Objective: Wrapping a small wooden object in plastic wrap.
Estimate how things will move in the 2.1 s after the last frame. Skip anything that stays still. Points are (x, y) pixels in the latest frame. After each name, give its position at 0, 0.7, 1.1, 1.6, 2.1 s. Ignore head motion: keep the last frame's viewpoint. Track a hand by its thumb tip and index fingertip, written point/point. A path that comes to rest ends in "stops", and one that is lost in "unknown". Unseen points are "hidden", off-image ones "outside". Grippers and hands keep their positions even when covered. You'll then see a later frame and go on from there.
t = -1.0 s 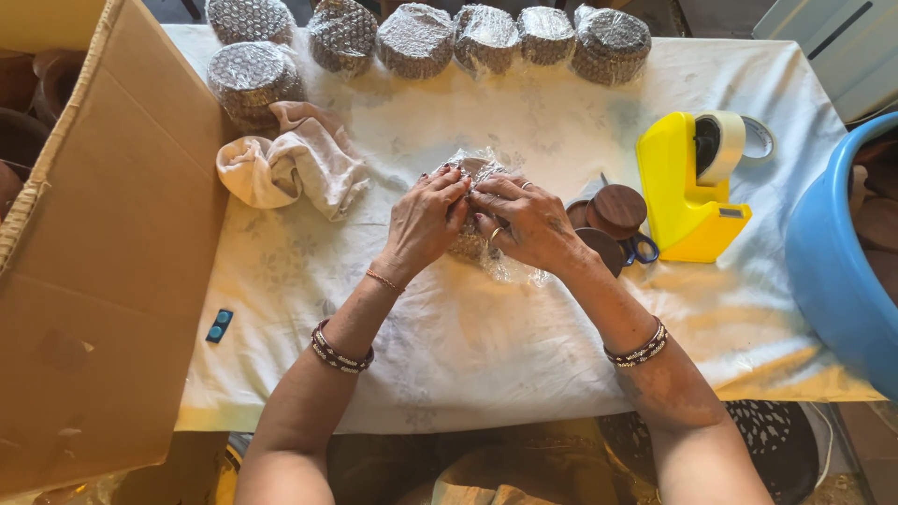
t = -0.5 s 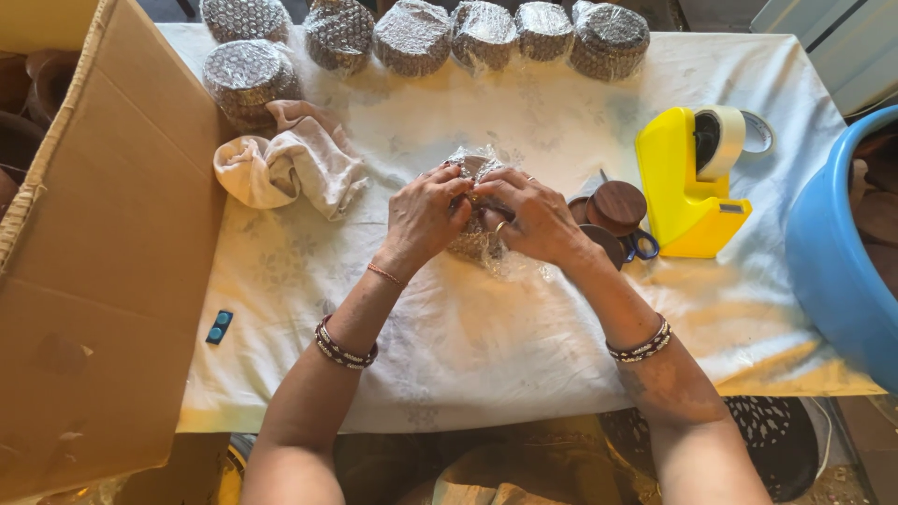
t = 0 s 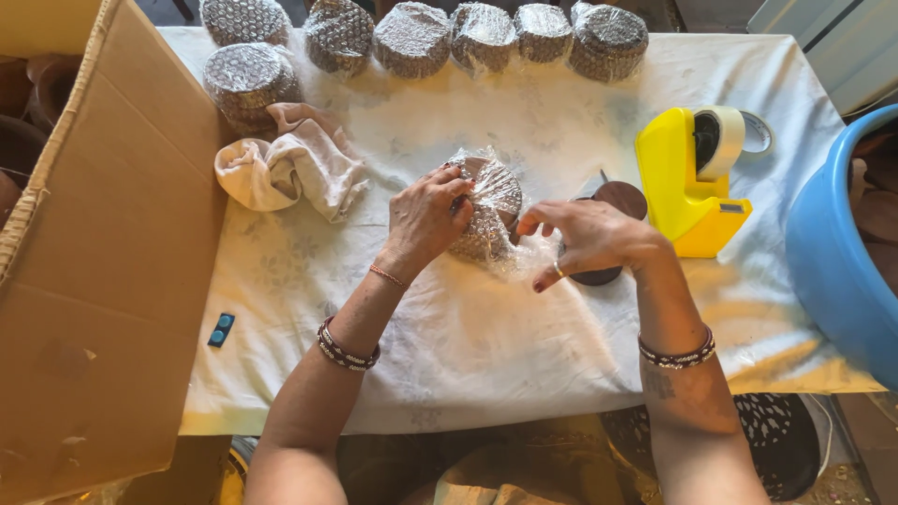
right hand: (537, 285)/(522, 236) (505, 183)/(492, 174) (486, 181)/(483, 169) (484, 192)/(485, 183) (496, 189)/(503, 151)

